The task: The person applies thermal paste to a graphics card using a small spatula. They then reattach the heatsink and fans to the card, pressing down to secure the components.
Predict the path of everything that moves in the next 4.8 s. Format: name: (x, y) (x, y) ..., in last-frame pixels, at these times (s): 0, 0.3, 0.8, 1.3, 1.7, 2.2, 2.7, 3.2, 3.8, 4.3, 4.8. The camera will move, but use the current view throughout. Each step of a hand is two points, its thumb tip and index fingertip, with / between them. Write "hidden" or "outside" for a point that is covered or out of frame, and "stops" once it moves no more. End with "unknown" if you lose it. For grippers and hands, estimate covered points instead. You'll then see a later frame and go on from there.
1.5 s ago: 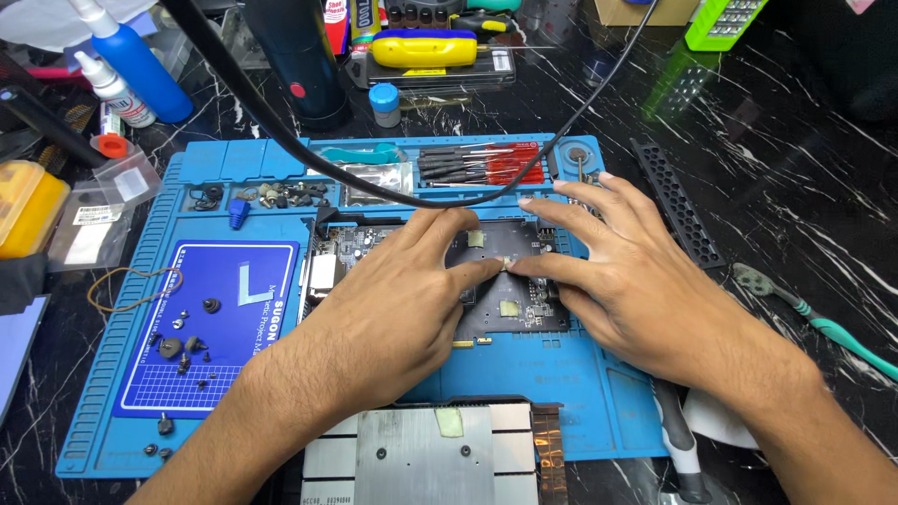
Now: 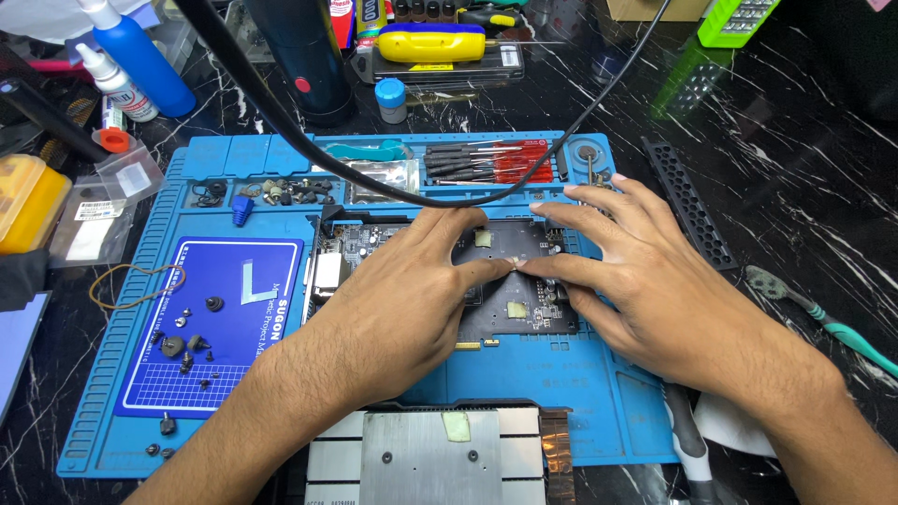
small gray thermal paste jar: (391, 111) (391, 111) (391, 111) (391, 111) (391, 111) (391, 111) (391, 111) (391, 111) (391, 111) (405, 103) (416, 96)
blue jar lid: (390, 91) (390, 91) (390, 91) (390, 91) (390, 91) (390, 91) (390, 91) (390, 91) (390, 91) (390, 91) (409, 78)
left hand: (456, 300)/(513, 262) (450, 297)/(512, 265) (452, 296)/(508, 266) (455, 295)/(505, 268) (449, 299)/(512, 265) (410, 474)/(457, 351) outside/(401, 443) outside outside/(225, 490) (170, 356)/(158, 278) (146, 362)/(139, 281)
right hand: (567, 295)/(521, 272) (568, 298)/(522, 272) (560, 298)/(522, 273) (562, 294)/(528, 268) (562, 292)/(529, 265) (569, 416)/(527, 358) outside/(500, 448) outside outside (374, 110)/(394, 50) (398, 106)/(430, 89)

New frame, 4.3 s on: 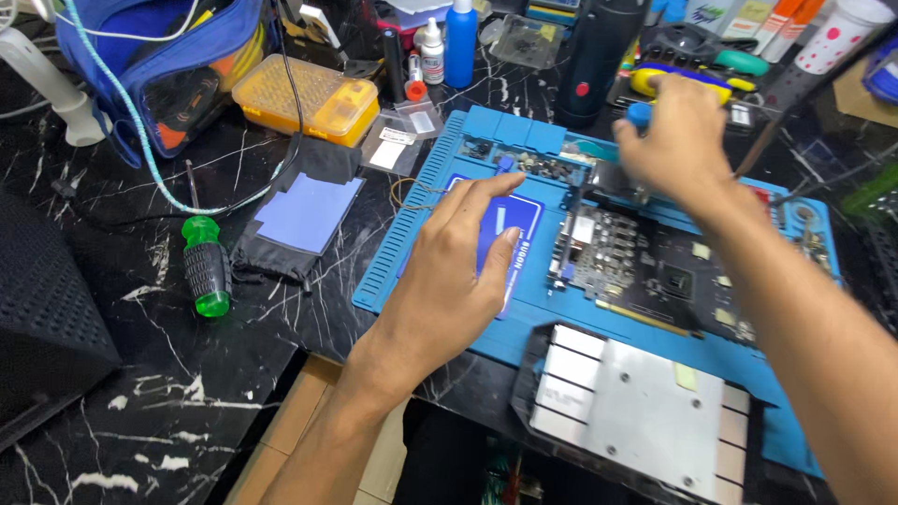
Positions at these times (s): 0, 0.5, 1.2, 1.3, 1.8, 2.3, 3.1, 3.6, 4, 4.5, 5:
small gray thermal paste jar: (634, 126) (636, 125) (605, 329) (603, 369) (521, 288) (484, 247) hidden hidden (866, 447) stops
blue jar lid: (638, 114) (642, 109) (640, 318) (639, 359) (538, 269) (491, 226) (680, 327) (780, 380) stops
small teal spatula: (596, 149) (596, 149) (596, 149) (596, 149) (596, 149) (590, 147) outside outside outside outside outside
left hand: (512, 237)/(522, 183) (497, 235)/(508, 182) (614, 374)/(618, 325) (611, 409)/(613, 360) (538, 300)/(537, 259) (495, 261)/(487, 217) (797, 464)/(825, 446) (877, 473)/(890, 452) outside outside outside
right hand: (615, 125)/(650, 83) (621, 128)/(652, 123) (617, 335)/(607, 322) (623, 376)/(635, 379) (607, 203)/(609, 185) (597, 152)/(602, 155) outside outside outside outside outside

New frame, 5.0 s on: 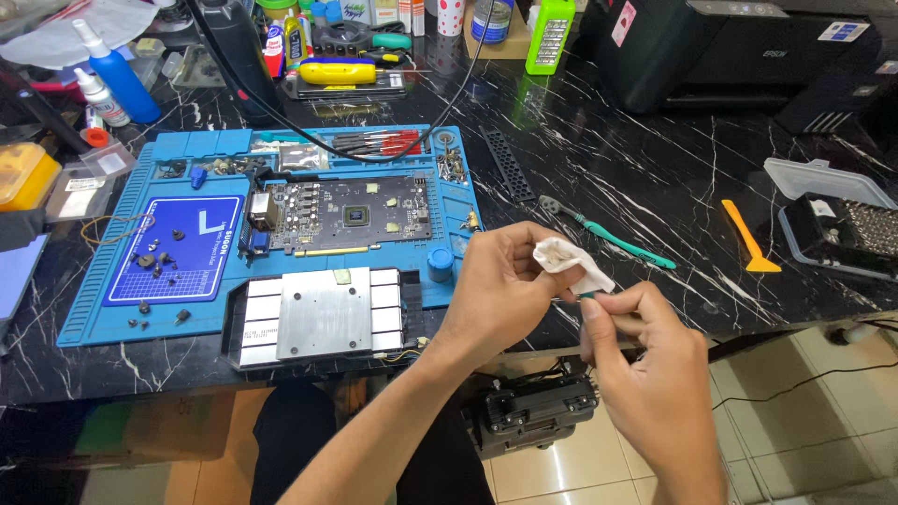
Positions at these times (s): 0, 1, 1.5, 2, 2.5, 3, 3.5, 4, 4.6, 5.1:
blue jar lid: (441, 258) (441, 258) (441, 258) (441, 258) (441, 258) (441, 258) (441, 258) hidden hidden (498, 270)
small teal spatula: (586, 293) (638, 260) (621, 268) (603, 277) (593, 257) (571, 281) (568, 289) (639, 327) (582, 247) (541, 249)
crumpled white tissue: (571, 264) (541, 194) (607, 269) (562, 237) (588, 281) (591, 296) (589, 300) (503, 209) (523, 269) (523, 269)
left hand: (583, 275)/(577, 270) (536, 227)/(530, 186) (586, 283)/(596, 260) (535, 244)/(549, 238) (555, 302)/(571, 294) (581, 309)/(562, 259) (583, 305)/(563, 253) (498, 211)/(491, 180) (467, 271)/(484, 227) (512, 290)/(505, 266)
right hand: (589, 313)/(595, 331) (625, 288)/(624, 313) (600, 296)/(606, 314) (608, 300)/(602, 319) (600, 298)/(599, 307) (586, 321)/(591, 345) (589, 338)/(605, 355) (638, 356)/(647, 376) (592, 273)/(585, 268) (538, 267)/(558, 296)

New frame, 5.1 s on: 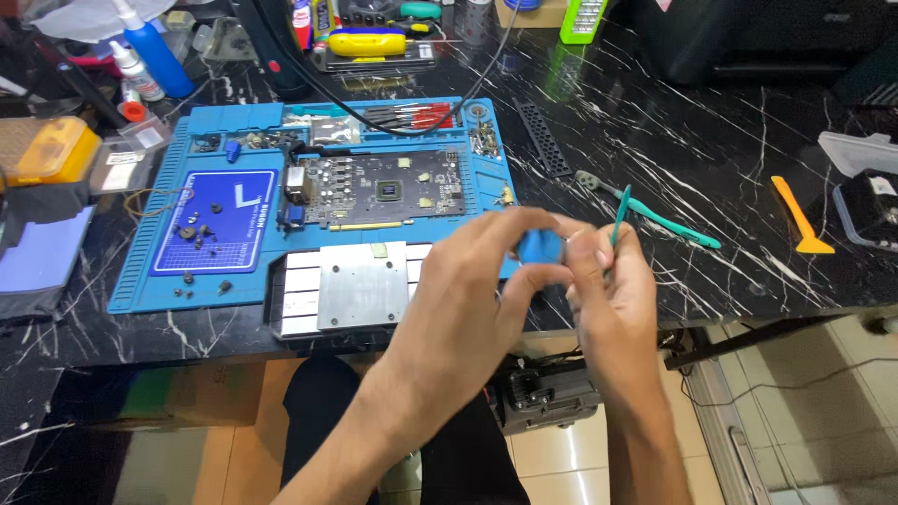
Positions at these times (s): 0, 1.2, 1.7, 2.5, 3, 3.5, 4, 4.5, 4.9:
small gray thermal paste jar: hidden (531, 271) (549, 262) (558, 267) (547, 272) (580, 309) (588, 304) (582, 303) (532, 318)
blue jar lid: (540, 247) (509, 279) (526, 262) (535, 262) hidden hidden hidden (473, 246) (469, 245)
small teal spatula: (620, 217) (613, 254) (634, 246) (646, 255) (645, 307) (680, 294) (681, 295) (668, 294) (623, 289)
left hand: (561, 267)/(553, 241) (508, 290)/(506, 263) (540, 284)/(526, 246) (514, 285)/(550, 242) (526, 245)/(508, 267) (493, 261)/(490, 232) (482, 259)/(474, 237) (456, 272)/(455, 254) (522, 352)/(517, 274)
right hand: (585, 244)/(604, 274) (534, 284)/(587, 304) (568, 264)/(616, 300) (571, 274)/(608, 305) (540, 295)/(611, 333) (582, 324)/(633, 334) (600, 330)/(631, 333) (600, 319)/(622, 331) (534, 321)/(574, 333)

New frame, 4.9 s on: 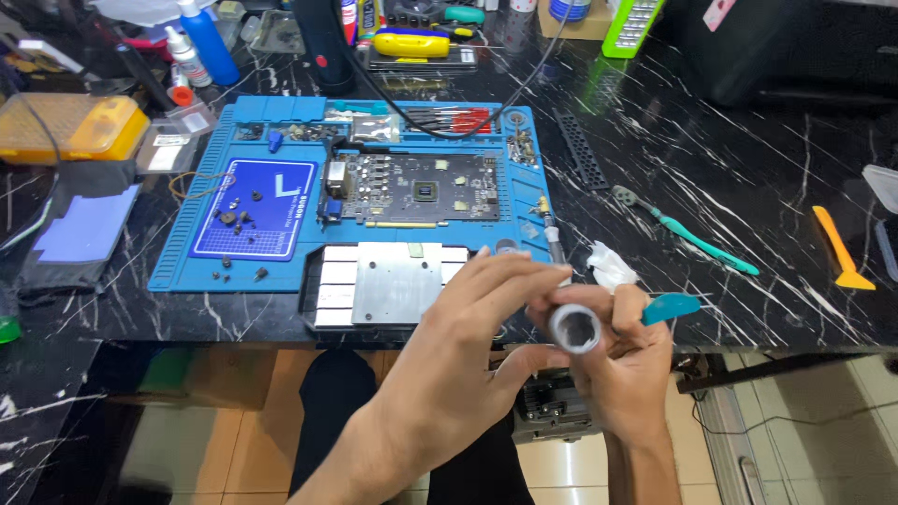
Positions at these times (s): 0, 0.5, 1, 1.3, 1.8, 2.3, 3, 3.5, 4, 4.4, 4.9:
small gray thermal paste jar: (574, 328) (506, 372) (435, 284) (406, 221) (402, 165) (404, 175) (405, 181) (407, 185) stops
small teal spatula: (669, 307) (594, 303) (528, 270) (514, 241) (448, 162) (432, 167) (429, 190) (420, 177) (429, 189) (431, 209) (425, 192)
left hand: (567, 361)/(569, 283) (501, 371)/(516, 339) (449, 308)/(428, 262) (412, 249)/(392, 200) (409, 189)/(401, 149) (408, 193)/(399, 158) (407, 194)/(389, 178) (407, 188)/(384, 185) (408, 193)/(387, 189) stops
right hand: (575, 332)/(613, 347) (538, 375)/(576, 352) (539, 285)/(513, 322) (538, 272)/(502, 245) (481, 176)/(480, 169) (463, 190)/(457, 172) (442, 199)/(444, 201) (443, 211)/(433, 183) (441, 199)/(439, 192) (446, 209)/(440, 219) (441, 199)/(435, 199)

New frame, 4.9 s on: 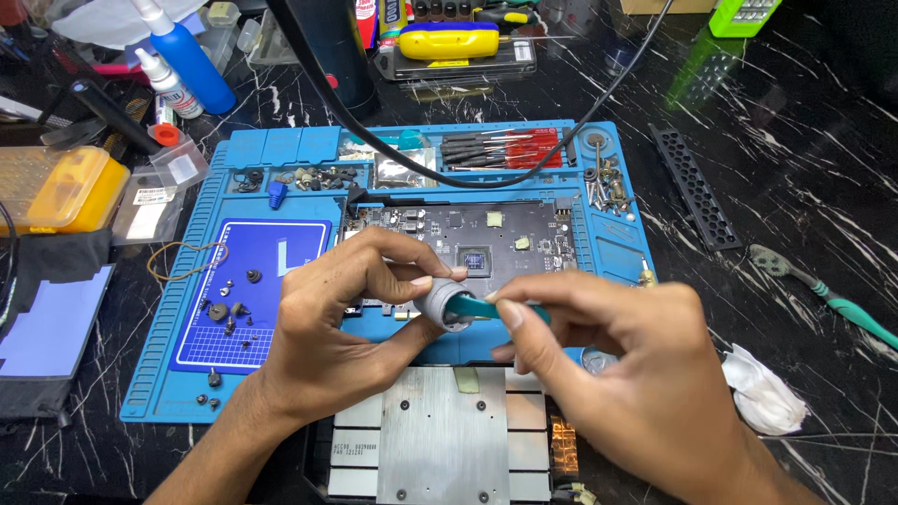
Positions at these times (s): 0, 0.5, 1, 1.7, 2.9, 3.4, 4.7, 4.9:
small gray thermal paste jar: (445, 303) (449, 312) (447, 315) (450, 314) (426, 268) (395, 236) (399, 245) (399, 246)
small teal spatula: (477, 309) (468, 309) (481, 318) (488, 314) (532, 248) (523, 236) (499, 255) (497, 256)
left hand: (451, 311)/(408, 315) (443, 312)/(394, 331) (441, 313)/(389, 343) (461, 332)/(400, 335) (433, 308)/(372, 312) (410, 273)/(365, 278) (417, 280)/(367, 279) (418, 279)/(364, 281)
right hand: (502, 326)/(492, 315) (514, 363)/(494, 316) (506, 326)/(492, 336) (520, 316)/(504, 324) (574, 255)/(553, 253) (553, 239)/(552, 240) (532, 262)/(528, 249) (530, 265)/(527, 250)

